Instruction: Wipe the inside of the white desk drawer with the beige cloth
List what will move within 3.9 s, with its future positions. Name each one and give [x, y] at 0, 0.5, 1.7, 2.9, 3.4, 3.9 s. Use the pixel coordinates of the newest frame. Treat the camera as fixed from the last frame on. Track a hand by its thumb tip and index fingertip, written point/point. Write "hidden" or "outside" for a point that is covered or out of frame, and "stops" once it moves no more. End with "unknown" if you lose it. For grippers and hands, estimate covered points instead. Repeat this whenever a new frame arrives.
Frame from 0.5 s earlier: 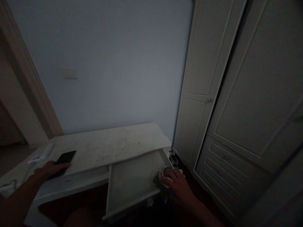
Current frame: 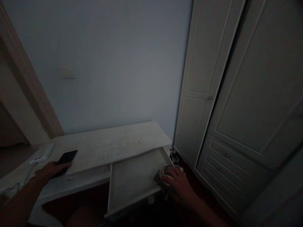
beige and gray cloth: [167, 179] [165, 178] [162, 187] [150, 195] [147, 197] [160, 193]
right hand: [171, 191]/[160, 178] [171, 191]/[160, 177] [162, 198]/[154, 181] [140, 210]/[135, 190] [139, 212]/[134, 190] [148, 190]/[147, 180]

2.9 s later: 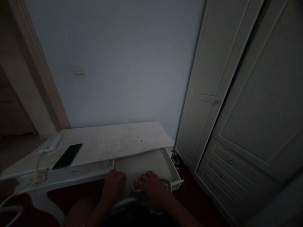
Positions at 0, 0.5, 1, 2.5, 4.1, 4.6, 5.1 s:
beige and gray cloth: [150, 194] [147, 195] [159, 194] hidden [134, 200] [153, 179] [143, 185]
right hand: [139, 208]/[136, 188] [138, 209]/[135, 187] [148, 189]/[147, 179] unknown

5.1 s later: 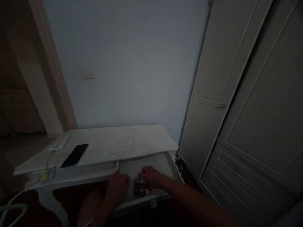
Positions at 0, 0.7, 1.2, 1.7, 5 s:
beige and gray cloth: [146, 189] [145, 184] [145, 181] [149, 174] [153, 187]
left hand: [127, 180]/[129, 182] [126, 177]/[129, 175] [126, 178]/[129, 172] [124, 176]/[129, 172] [140, 188]/[140, 181]

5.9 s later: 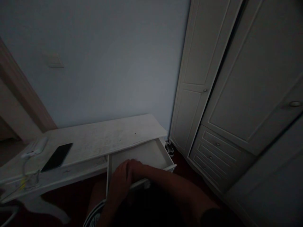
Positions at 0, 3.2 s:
left hand: [129, 168]/[129, 163] [155, 165]/[159, 151]

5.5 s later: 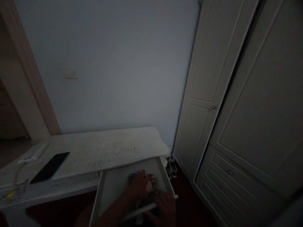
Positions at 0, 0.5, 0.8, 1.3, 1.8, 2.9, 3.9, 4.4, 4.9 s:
beige and gray cloth: [145, 188] [132, 196] [130, 196] [130, 192] [131, 192] [128, 195] [129, 196] [130, 195] [131, 194]
left hand: [146, 199]/[150, 175] [135, 211]/[138, 184] [130, 209]/[134, 183] [131, 197]/[136, 181] [130, 198]/[133, 174] [132, 201]/[136, 184] [136, 201]/[134, 187] [129, 207]/[130, 181] [129, 206]/[131, 181]

